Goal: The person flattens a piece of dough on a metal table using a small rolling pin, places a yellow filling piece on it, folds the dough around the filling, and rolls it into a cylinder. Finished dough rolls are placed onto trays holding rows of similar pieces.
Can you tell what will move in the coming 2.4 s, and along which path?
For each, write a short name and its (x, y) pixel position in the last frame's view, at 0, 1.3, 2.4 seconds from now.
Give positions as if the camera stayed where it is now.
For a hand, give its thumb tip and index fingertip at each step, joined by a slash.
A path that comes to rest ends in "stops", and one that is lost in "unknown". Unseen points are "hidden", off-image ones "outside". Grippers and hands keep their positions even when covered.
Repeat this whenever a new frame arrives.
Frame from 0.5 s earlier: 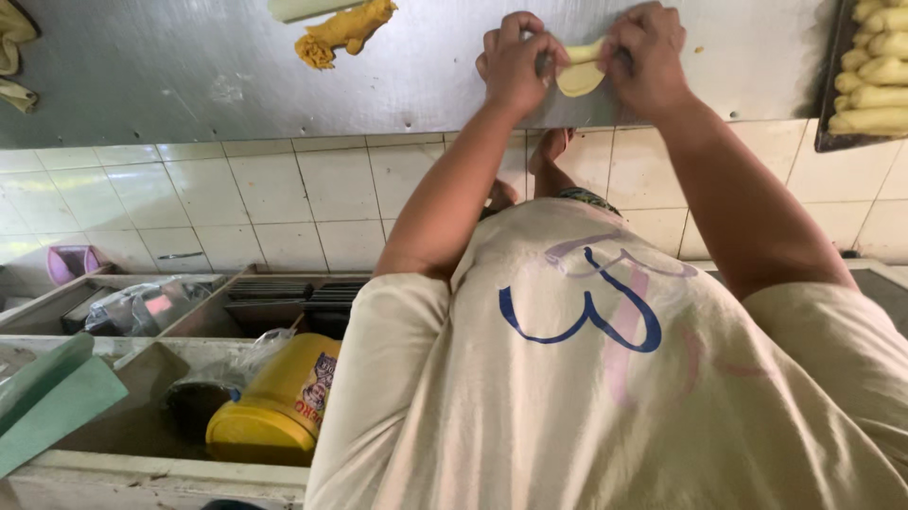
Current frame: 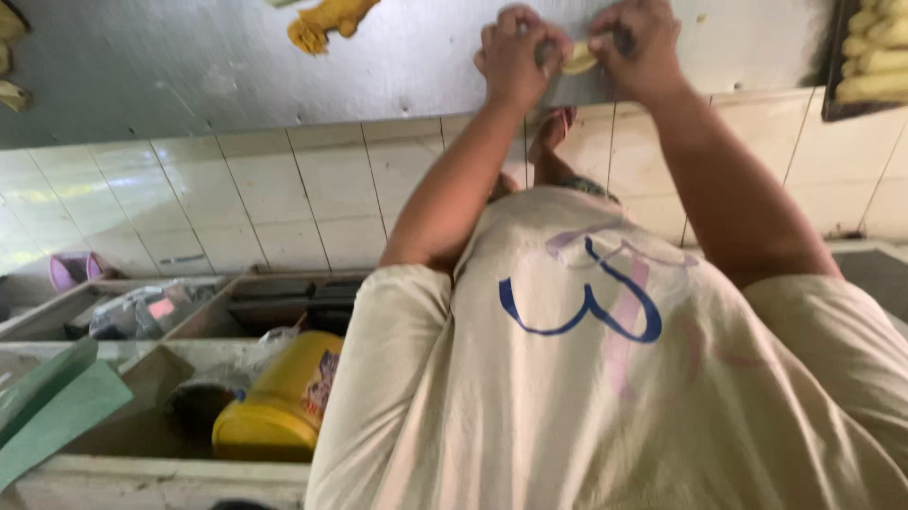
pale dough piece with filling: (577, 55) hidden (780, 37)
left hand: (567, 60)/(561, 47) (533, 64)/(518, 25) (501, 51)/(492, 10)
right hand: (598, 57)/(605, 52) (567, 42)/outside (794, 37)/(786, 36)

